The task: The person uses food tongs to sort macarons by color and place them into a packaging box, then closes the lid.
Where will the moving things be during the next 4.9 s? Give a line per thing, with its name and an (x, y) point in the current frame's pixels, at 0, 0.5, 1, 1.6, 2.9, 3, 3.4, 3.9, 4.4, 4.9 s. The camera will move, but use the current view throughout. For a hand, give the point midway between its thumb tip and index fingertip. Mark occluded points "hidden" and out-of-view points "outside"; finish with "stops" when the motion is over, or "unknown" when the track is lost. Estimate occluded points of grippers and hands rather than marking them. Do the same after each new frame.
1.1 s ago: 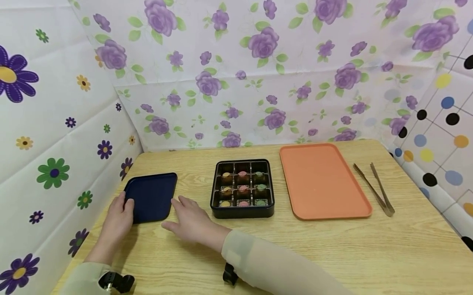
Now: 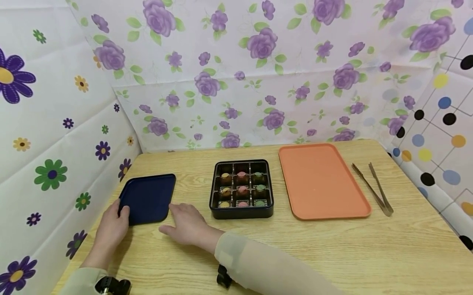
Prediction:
dark blue square lid: (146, 199) (147, 199) (147, 199) (151, 198) (173, 181) (176, 180) (184, 172) (195, 166) (211, 160) (222, 155)
left hand: (122, 198) (120, 200) (120, 200) (123, 199) (145, 189) (149, 188) (159, 182) (173, 177) (190, 170) (202, 166)
right hand: (164, 213) (165, 213) (165, 213) (164, 211) (184, 189) (186, 187) (196, 179) (213, 170) (232, 164) (245, 159)

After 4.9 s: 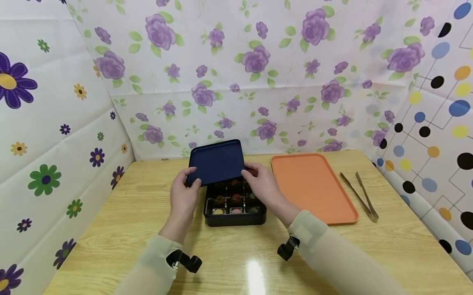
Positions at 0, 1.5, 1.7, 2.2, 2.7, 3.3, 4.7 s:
dark blue square lid: (217, 162) (232, 152) (232, 151) (232, 149) (232, 147) (230, 146) (234, 158)
left hand: (197, 173) (201, 161) (200, 161) (200, 160) (202, 160) (201, 160) (195, 156)
right hand: (239, 166) (259, 161) (259, 160) (260, 159) (260, 157) (260, 155) (266, 150)

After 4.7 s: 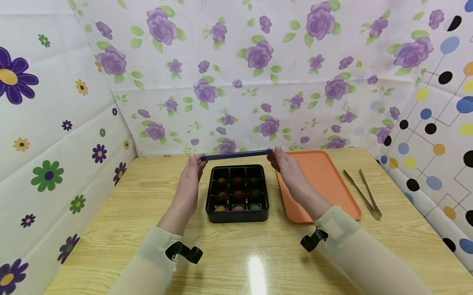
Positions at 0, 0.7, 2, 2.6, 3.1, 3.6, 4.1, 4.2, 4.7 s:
dark blue square lid: (236, 155) (238, 168) (237, 184) stops
left hand: (197, 153) (205, 167) (212, 184) (213, 187) (213, 186) (213, 188) (214, 179) (216, 177) (219, 177)
right hand: (269, 148) (263, 159) (258, 181) (258, 183) (257, 182) (256, 184) (256, 176) stops

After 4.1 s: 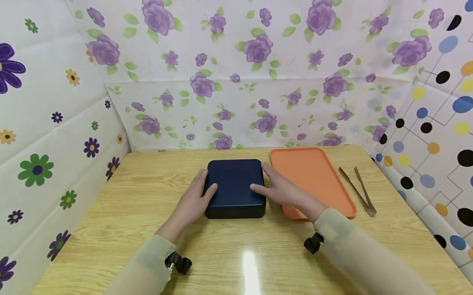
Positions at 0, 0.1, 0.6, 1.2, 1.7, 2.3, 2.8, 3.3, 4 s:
dark square macaron box: (235, 202) (235, 202) (235, 202) (235, 202) (235, 202) (243, 197) (243, 197) (244, 196) hidden
left hand: (210, 175) (212, 173) (216, 173) (214, 173) (216, 183) (220, 181) (219, 181) (219, 171) unknown
right hand: (253, 173) (252, 172) (250, 172) (251, 172) (255, 185) (259, 183) (259, 183) (256, 168) unknown

